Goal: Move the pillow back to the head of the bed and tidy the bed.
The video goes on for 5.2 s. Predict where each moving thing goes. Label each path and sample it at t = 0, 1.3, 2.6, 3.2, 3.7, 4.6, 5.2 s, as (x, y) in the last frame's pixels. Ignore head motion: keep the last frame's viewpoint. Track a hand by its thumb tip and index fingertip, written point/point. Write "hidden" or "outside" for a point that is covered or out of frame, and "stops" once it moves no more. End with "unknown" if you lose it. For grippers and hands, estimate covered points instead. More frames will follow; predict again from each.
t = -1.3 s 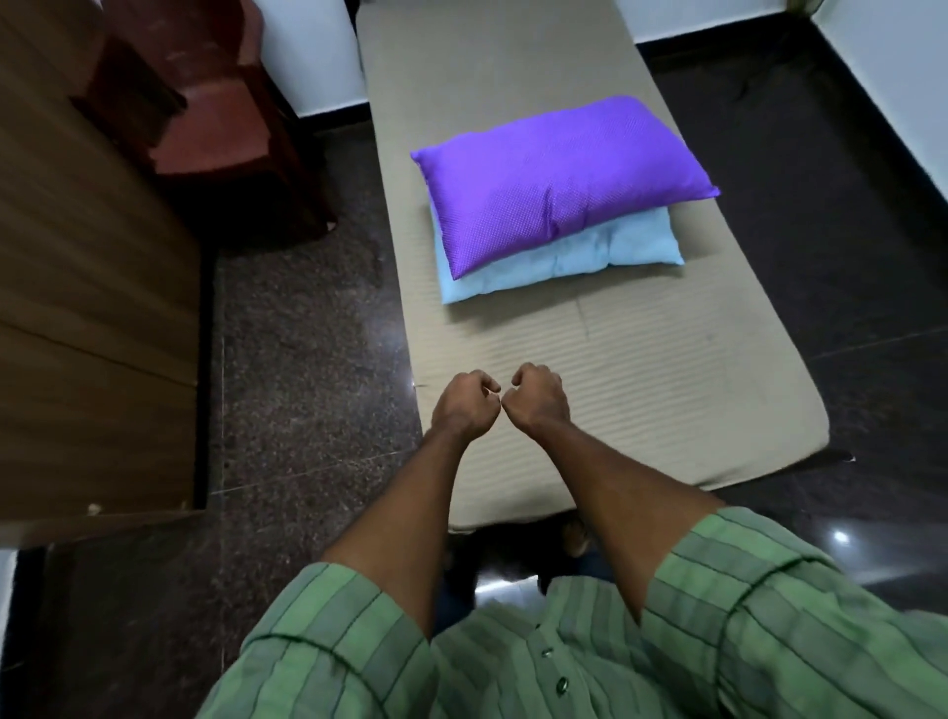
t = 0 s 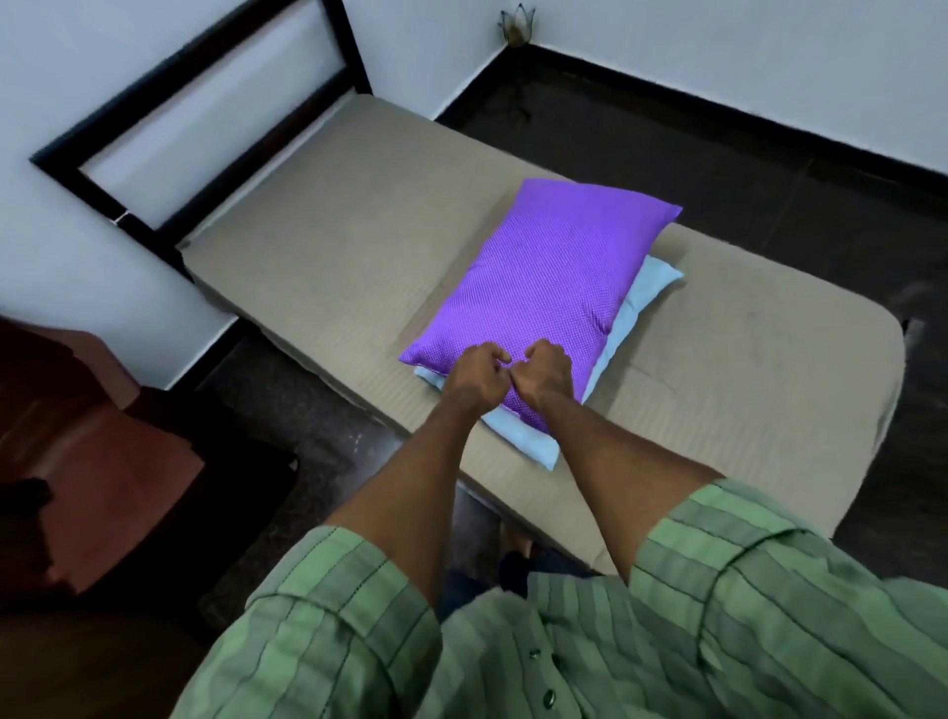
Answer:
purple dotted pillow: (545, 282) (561, 304) (301, 203) (250, 188) (262, 169) (327, 130) (327, 131)
light blue pillow: (600, 348) (486, 298) hidden (294, 176) (324, 397) stops
left hand: (502, 376)/(505, 369) (528, 328)/(489, 303) (266, 199)/(257, 187) (210, 182)/(192, 177) (218, 121)/(217, 123) (299, 121)/(307, 118) (299, 120)/(307, 115)
right hand: (514, 366)/(528, 359) (549, 317)/(613, 353) (276, 194)/(346, 229) (224, 183)/(286, 207) (278, 163)/(314, 172) (299, 116)/(330, 117) (302, 124)/(332, 124)

